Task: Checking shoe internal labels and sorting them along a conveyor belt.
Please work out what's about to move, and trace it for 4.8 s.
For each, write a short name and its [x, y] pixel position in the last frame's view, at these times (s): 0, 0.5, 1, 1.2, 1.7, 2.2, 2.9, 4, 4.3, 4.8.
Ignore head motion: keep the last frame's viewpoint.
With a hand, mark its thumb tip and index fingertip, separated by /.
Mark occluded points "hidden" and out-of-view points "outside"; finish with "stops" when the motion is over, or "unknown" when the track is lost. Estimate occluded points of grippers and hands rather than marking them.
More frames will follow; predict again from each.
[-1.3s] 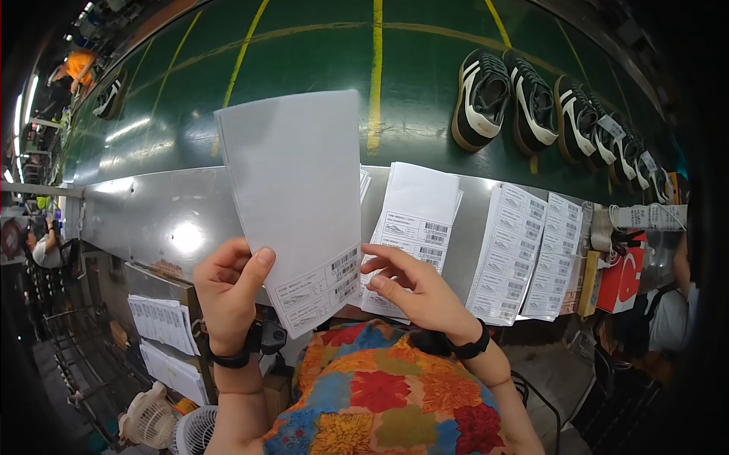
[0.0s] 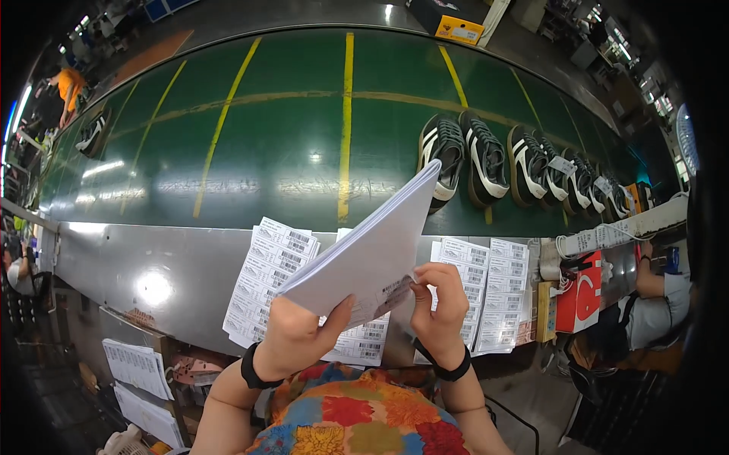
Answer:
stack of white barcode label sheets: [364, 250] [302, 204] [320, 291] [346, 281] [386, 263] [429, 282] [435, 278] [377, 288] [387, 289] [379, 283]
small white barcode label: [390, 291] [361, 293] [514, 146] [512, 149] [507, 168] stops
full sheet of barcode labels: hidden hidden hidden hidden hidden [384, 281] [386, 276] [345, 276] stops
left hand: [348, 301]/[348, 290] [297, 262]/[290, 253] [286, 301]/[298, 291] [324, 302]/[333, 294] [386, 314]/[380, 313] [371, 287]/[366, 279] [361, 365]/[364, 326] [374, 333]/[373, 341] [375, 331]/[377, 331] [373, 328]/[377, 322]
right hand: [415, 282]/[421, 279] [418, 297]/[425, 293] [515, 138]/[522, 142] [510, 148]/[532, 147] [378, 340]/[426, 263] [439, 346]/[430, 292] [404, 341]/[433, 279] [378, 353]/[397, 306] [404, 340]/[419, 300] [372, 357]/[393, 315]

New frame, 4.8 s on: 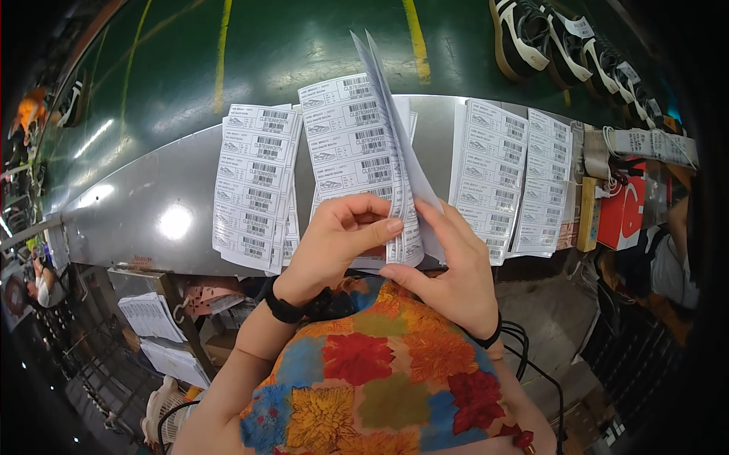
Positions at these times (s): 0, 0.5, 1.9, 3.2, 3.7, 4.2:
stack of white barcode label sheets: [396, 159] [398, 158] [411, 164] [418, 168] [415, 168] [393, 167]
left hand: [394, 223]/[398, 214] [389, 223]/[378, 213] [345, 220]/[334, 210] [356, 219]/[357, 215] [357, 214]/[360, 203] [375, 215]/[383, 195]
right hand: [395, 264]/[420, 203] [438, 237]/[436, 212] [491, 237]/[472, 210] [485, 233]/[477, 219] [457, 248]/[453, 229] [425, 224]/[452, 174]

